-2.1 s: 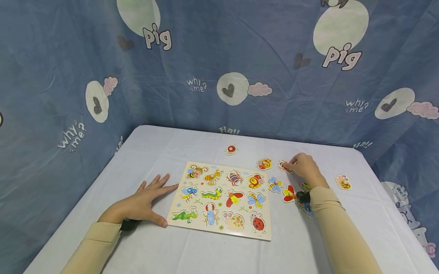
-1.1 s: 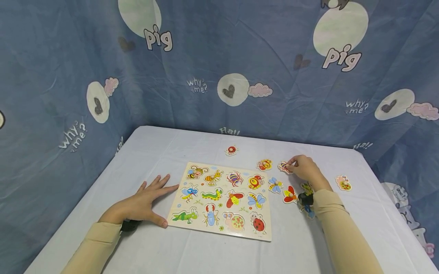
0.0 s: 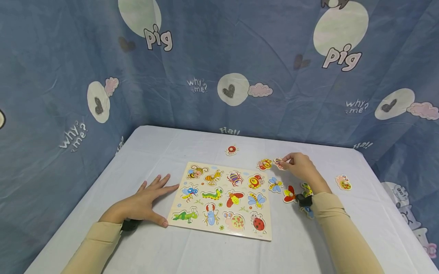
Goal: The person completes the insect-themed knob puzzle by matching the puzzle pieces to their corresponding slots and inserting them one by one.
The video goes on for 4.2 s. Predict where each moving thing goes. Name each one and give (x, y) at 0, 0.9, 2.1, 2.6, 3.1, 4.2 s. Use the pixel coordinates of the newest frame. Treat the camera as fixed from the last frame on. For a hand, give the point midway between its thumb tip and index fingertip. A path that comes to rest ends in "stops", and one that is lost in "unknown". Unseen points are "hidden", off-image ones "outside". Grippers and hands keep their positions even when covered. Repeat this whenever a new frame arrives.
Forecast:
striped spider puzzle piece: (281, 164) (268, 165) (244, 177) (236, 178) stops
right hand: (275, 164) (264, 165) (242, 176) (234, 177) (230, 177) (229, 179)

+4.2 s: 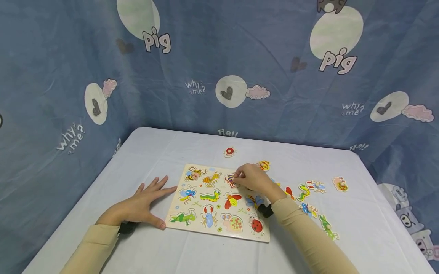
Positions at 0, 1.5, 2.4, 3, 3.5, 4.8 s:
right hand: (228, 180) (254, 166) (256, 165) (257, 166) (260, 167) (266, 169)

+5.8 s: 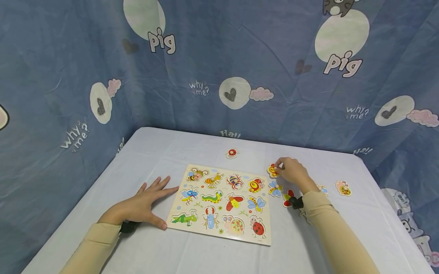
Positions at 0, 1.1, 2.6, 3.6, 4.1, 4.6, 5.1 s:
red and yellow butterfly puzzle piece: (274, 170) (270, 176) (256, 185) stops
right hand: (268, 170) (266, 175) (252, 183) stops

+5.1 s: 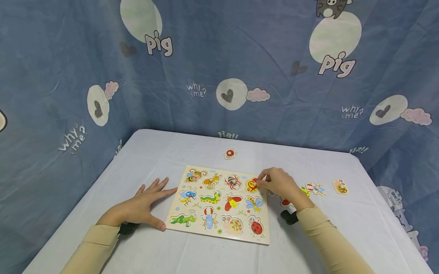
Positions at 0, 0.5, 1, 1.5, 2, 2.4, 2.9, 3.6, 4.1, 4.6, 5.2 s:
blue fly puzzle piece: hidden (305, 210) (305, 210) (305, 210) (305, 210) (305, 210) (306, 211) (306, 212) (305, 210) (303, 205) (286, 193)
right hand: (251, 183) (261, 177) (269, 177) (283, 184) (295, 194) (299, 207) (299, 212) (301, 212) (300, 211) (297, 207) (281, 195)

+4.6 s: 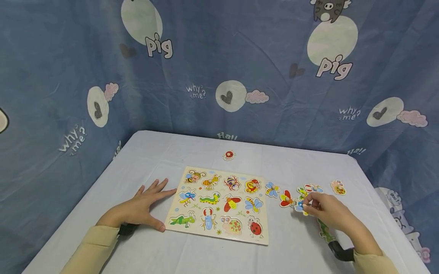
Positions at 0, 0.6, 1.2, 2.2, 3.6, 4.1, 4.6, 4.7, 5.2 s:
blue fly puzzle piece: (301, 205) (284, 193) (264, 186) (238, 184) (194, 195) (187, 197) stops
right hand: (295, 208) (280, 195) (261, 186) (234, 184) (192, 194) (184, 196) (181, 198) stops

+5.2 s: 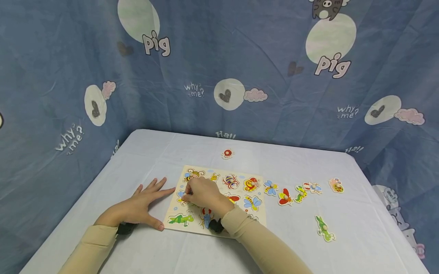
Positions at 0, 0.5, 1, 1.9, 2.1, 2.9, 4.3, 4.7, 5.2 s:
right hand: (179, 198) (179, 198) (181, 190) (209, 181) (218, 179) (255, 179) (284, 193) (286, 195) (291, 195)

